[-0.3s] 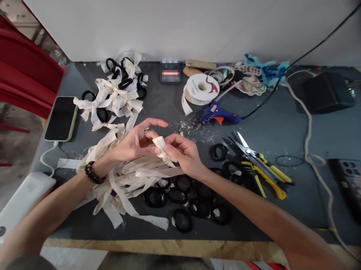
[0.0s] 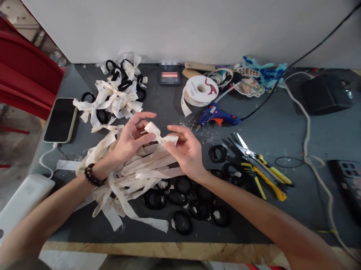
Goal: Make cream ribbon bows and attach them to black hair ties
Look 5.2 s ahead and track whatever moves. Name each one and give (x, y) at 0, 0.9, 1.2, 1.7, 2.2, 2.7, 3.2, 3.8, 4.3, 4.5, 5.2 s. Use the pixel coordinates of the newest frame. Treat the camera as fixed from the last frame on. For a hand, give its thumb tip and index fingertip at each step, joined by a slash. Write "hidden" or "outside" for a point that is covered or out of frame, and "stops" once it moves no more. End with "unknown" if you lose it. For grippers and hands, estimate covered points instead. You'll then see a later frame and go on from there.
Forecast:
left hand: (159, 135)/(155, 117) (164, 142)/(162, 138) (162, 141)/(160, 141) (163, 142)/(162, 143) (161, 140)/(161, 140) (160, 140)/(159, 139) (161, 142)/(160, 143) (159, 140)/(161, 136) (164, 145)/(158, 144) (163, 145)/(157, 143) (160, 144)/(146, 130)
right hand: (167, 142)/(169, 128) (165, 140)/(169, 131) (161, 143)/(167, 132) (163, 143)/(167, 131) (160, 143)/(166, 131) (163, 142)/(163, 142) (164, 143)/(162, 143) (165, 141)/(164, 143) (165, 141)/(164, 142) (164, 142)/(163, 142) (167, 144)/(167, 151)

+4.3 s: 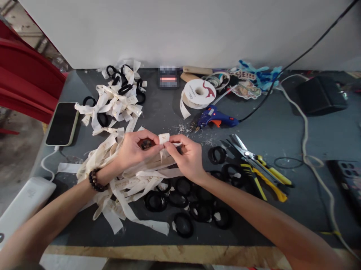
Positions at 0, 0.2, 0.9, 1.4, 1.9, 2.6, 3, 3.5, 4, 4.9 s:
left hand: (164, 147)/(158, 146) (163, 147)/(158, 145) (160, 146)/(146, 133) (164, 149)/(151, 124) (162, 142)/(154, 117) (159, 136)/(153, 116) (150, 130)/(155, 117) (163, 143)/(155, 117) (164, 149)/(161, 121) (161, 140)/(151, 117)
right hand: (165, 144)/(164, 144) (164, 144)/(163, 144) (167, 146)/(167, 154) (166, 148)/(168, 152) (165, 145)/(165, 139) (165, 144)/(166, 146) (162, 149)/(165, 152) (167, 143)/(167, 144) (168, 140)/(169, 147) (165, 144)/(169, 133)

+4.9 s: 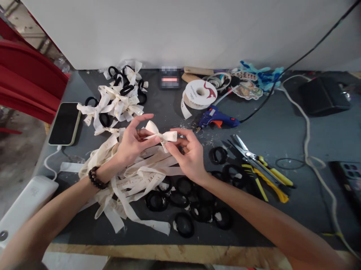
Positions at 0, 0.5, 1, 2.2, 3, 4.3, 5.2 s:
cream ribbon bow: (161, 136) (162, 137) (166, 141) (168, 144) (171, 149) (168, 147) (168, 147)
blue hot glue gun: (217, 118) (217, 118) (217, 118) (214, 118) (213, 117) (209, 113) (193, 126)
left hand: (162, 140)/(153, 117) (165, 140)/(158, 122) (163, 148)/(164, 143) (163, 146)/(164, 146) (159, 148)/(166, 155) (167, 149)/(164, 129) (167, 147)/(161, 124)
right hand: (166, 144)/(170, 133) (181, 139)/(181, 127) (228, 110)/(223, 115) (214, 124)/(221, 116) (213, 127)/(222, 117) (207, 124)/(214, 112) (195, 132)/(200, 122)

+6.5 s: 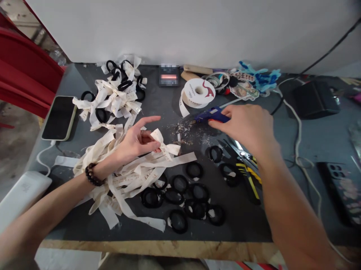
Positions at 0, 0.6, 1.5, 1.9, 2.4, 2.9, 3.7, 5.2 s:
cream ribbon bow: (164, 146) (164, 145) (165, 145) (165, 146) (164, 145) (163, 145) (161, 141) (161, 136)
black hair tie: (194, 170) (194, 170) (201, 176) (180, 133) (167, 132) (169, 133) (168, 145) (165, 150)
right hand: (212, 121)/(222, 116) (203, 132)/(205, 131) (209, 188)/(213, 190) (176, 144)/(183, 146) (168, 139)/(167, 142) (168, 139)/(167, 145) (167, 145)/(172, 151) (167, 147)/(168, 147)

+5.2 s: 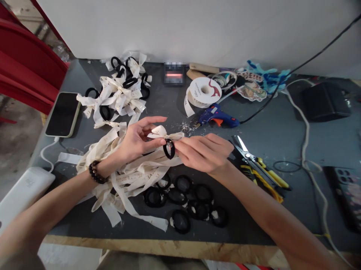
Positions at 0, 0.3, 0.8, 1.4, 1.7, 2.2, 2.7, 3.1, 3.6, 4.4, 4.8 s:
cream ribbon bow: (166, 135) (167, 137) (168, 139) (167, 144) (167, 145) (165, 144) stops
left hand: (170, 142)/(168, 122) (168, 146)/(166, 136) (166, 149)/(169, 140) (163, 146)/(170, 145) (164, 147)/(171, 146) (164, 145)/(167, 143) (165, 145)/(166, 142) (168, 146)/(167, 143) (167, 147)/(167, 142) (167, 147)/(167, 143) (164, 144)/(166, 142)
right hand: (172, 145)/(173, 146) (169, 143)/(169, 141) (172, 145)/(171, 145) (174, 142)/(168, 138) (172, 141)/(168, 138) (173, 140)/(169, 141) (173, 140)/(168, 143) (170, 147)/(165, 146) (173, 144)/(165, 147) (174, 147)/(163, 149) (176, 141)/(167, 142)

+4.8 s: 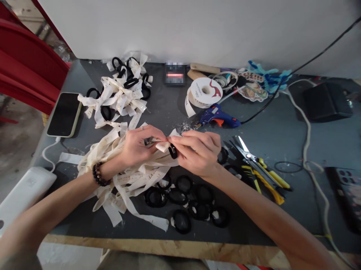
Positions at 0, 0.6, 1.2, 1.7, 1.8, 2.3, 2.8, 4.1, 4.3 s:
cream ribbon bow: (166, 143) (157, 128) (146, 110) (126, 53) stops
black hair tie: (173, 151) (166, 137) (137, 104) (121, 60) stops
cream ribbon strip: hidden (166, 165) (166, 165) (154, 158) (149, 158) (152, 153) (153, 151) (159, 155) (160, 151)
left hand: (164, 145)/(166, 142) (136, 142)/(132, 144) (136, 171)/(148, 164) (136, 151)/(143, 154) (134, 146)/(140, 154) (145, 147)/(145, 151) (136, 143)/(130, 158) (130, 150)/(128, 163) (132, 151)/(129, 162)
right hand: (176, 141)/(167, 143) (164, 135)/(161, 134) (145, 103)/(146, 103) (137, 114)/(134, 118) (141, 128)/(139, 133) (157, 152)/(158, 156) (167, 152)/(171, 157) (187, 155)/(190, 161) (184, 154)/(189, 157)

